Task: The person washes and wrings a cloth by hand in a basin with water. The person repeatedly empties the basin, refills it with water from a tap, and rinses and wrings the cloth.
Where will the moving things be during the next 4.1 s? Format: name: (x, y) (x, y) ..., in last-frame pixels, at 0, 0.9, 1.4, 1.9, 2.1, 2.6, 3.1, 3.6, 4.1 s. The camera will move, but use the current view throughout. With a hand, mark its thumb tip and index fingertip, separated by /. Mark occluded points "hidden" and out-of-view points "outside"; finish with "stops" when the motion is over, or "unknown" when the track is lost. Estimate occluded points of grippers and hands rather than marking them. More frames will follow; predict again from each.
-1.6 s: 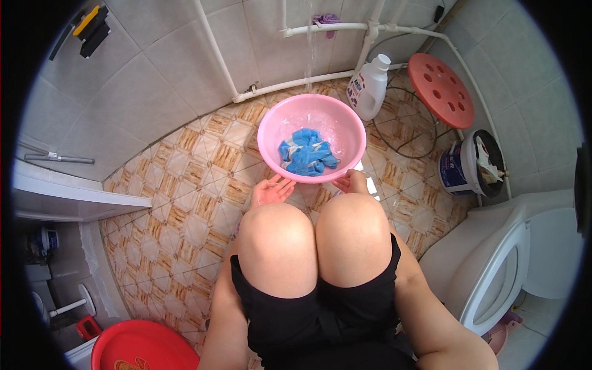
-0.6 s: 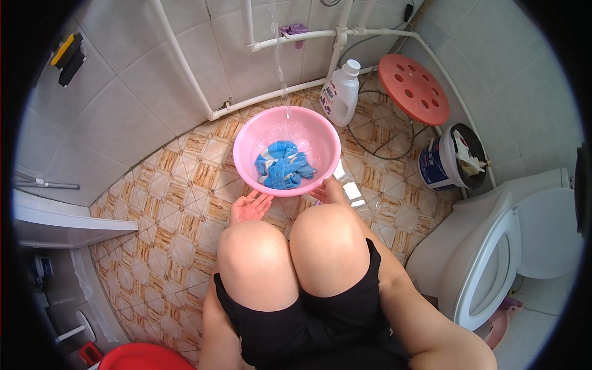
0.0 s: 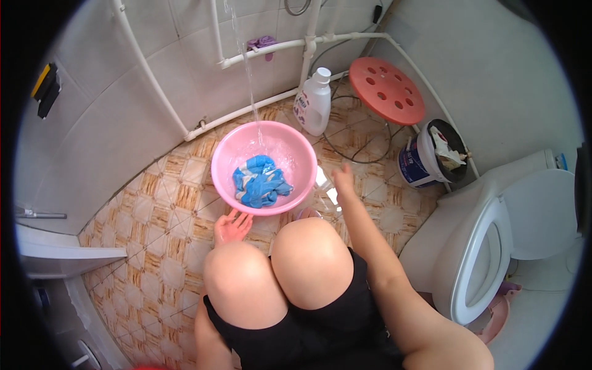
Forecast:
red round stool with metal legs: (387, 90) (391, 76) stops
right hand: (331, 170)/(340, 163) (387, 114)/(393, 99) (300, 204)/(312, 186) (300, 199)/(304, 190) (300, 198)/(302, 188) (298, 204)/(300, 191) stops

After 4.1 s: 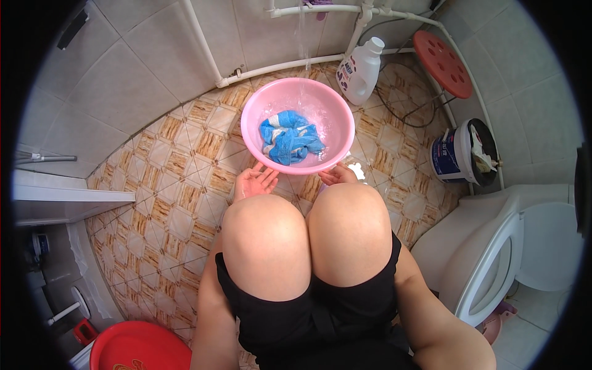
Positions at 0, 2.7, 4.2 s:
pink plastic basin: (298, 126) (288, 137) (291, 144)
left hand: (257, 172)/(267, 159) (268, 184)/(276, 177) (268, 153)/(280, 153)
right hand: (331, 168)/(330, 160) outside (270, 153)/(278, 154)

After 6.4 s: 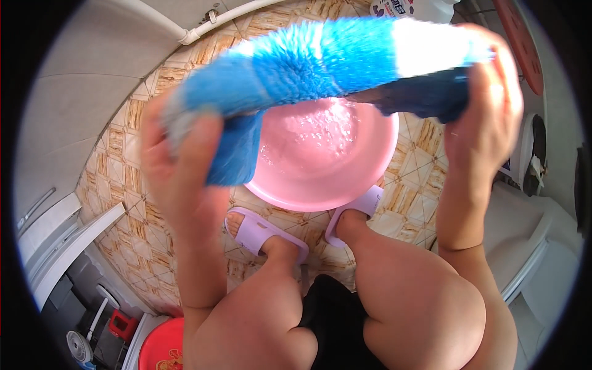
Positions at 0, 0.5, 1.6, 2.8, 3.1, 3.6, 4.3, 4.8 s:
blue and white cloth: (319, 67) (301, 114) (287, 157) (304, 134) (302, 144) (310, 162) (303, 192) (308, 143)
left hand: (204, 116)/(195, 85) (295, 146)/(295, 141) (272, 142)/(297, 132) (306, 164)/(299, 153) (265, 135)/(283, 138) (292, 155)/(307, 150) (297, 161)/(317, 160) (285, 160)/(269, 142)
right hand: (469, 62)/(457, 42) (306, 156)/(303, 140) (273, 181)/(279, 154) (314, 110)/(309, 98) (300, 142)/(302, 133) (310, 128)/(316, 126) (285, 168)/(292, 169) (330, 133)/(340, 109)

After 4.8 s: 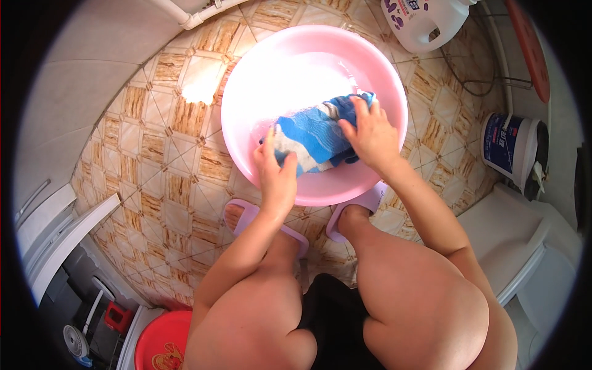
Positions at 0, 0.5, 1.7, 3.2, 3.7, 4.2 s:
blue and white cloth: (316, 135) (317, 137) (298, 167) (299, 122) (287, 130) (294, 141)
left hand: (292, 151)/(275, 132) (302, 150)/(284, 138) (290, 137)/(310, 134) (303, 171)/(295, 139) (278, 142)/(274, 143) (278, 146)/(288, 134)
right hand: (339, 126)/(350, 102) (341, 124)/(343, 98) (287, 192)/(302, 151) (328, 157)/(304, 131) (327, 142)/(322, 135) (266, 185)/(278, 174)

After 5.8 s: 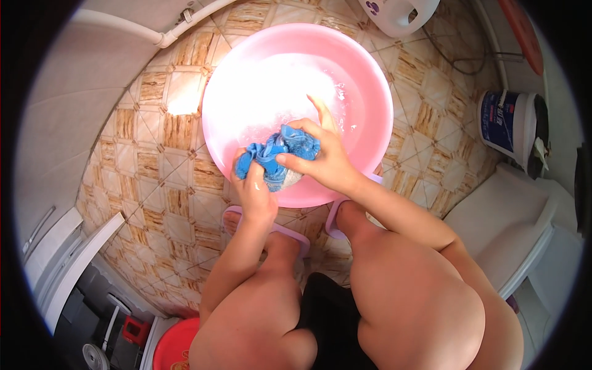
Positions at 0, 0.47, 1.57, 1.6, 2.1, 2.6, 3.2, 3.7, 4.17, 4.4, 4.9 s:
pink plastic basin: (297, 115) (297, 115) (297, 115) (297, 115) (289, 120) (272, 101) (288, 99) (284, 81) (281, 84) (278, 84) (259, 90)
blue and white cloth: (277, 157) (253, 197) (214, 197) (207, 198) (182, 202) (173, 199) (169, 204) (175, 201) stops
left hand: (259, 156)/(257, 149) (233, 144)/(271, 139) (208, 169)/(224, 160) (198, 171)/(213, 162) (171, 185)/(186, 169) (165, 180)/(176, 168) (162, 185)/(173, 176) (164, 188)/(176, 170) (163, 188)/(176, 172) (168, 181)/(178, 171) (166, 188)/(178, 173)
right hand: (293, 148)/(294, 121) (259, 238)/(247, 221) (381, 128)/(388, 102) (397, 118)/(406, 100) (384, 145)/(372, 151) (389, 78)/(377, 87) (400, 85)/(387, 85) (393, 21)/(384, 32) (372, 11)/(365, 23) (351, 21)/(349, 25) (293, 24)/(305, 27)

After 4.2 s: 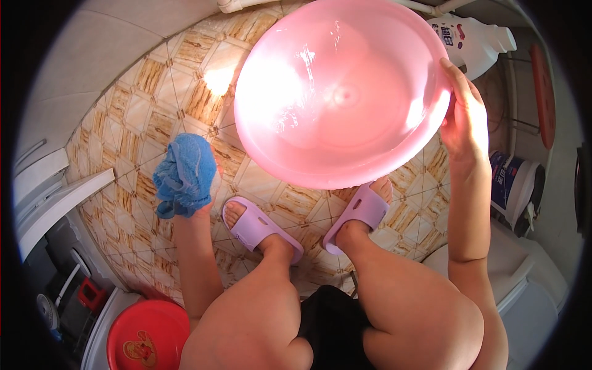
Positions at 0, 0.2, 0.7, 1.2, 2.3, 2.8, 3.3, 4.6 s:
pink plastic basin: (342, 93) (344, 93) (334, 93) (379, 71) (390, 50) (339, 93) (330, 101) (353, 73)
blue and white cloth: (185, 175) (187, 174) (187, 176) (188, 177) (190, 176) (259, 152) (326, 134) (333, 111)
left hand: (176, 157)/(195, 144) (184, 151)/(198, 144) (179, 158)/(195, 145) (179, 159)/(195, 146) (182, 157)/(198, 146) (214, 119)/(245, 117) (317, 151)/(301, 114) (311, 122)/(313, 117)
right hand: (446, 65)/(433, 69) (433, 68)/(424, 67) (413, 57)/(407, 59) (451, 50)/(447, 49) (427, 83)/(440, 76) (437, 117)/(434, 109) (411, 129)/(407, 131) unknown

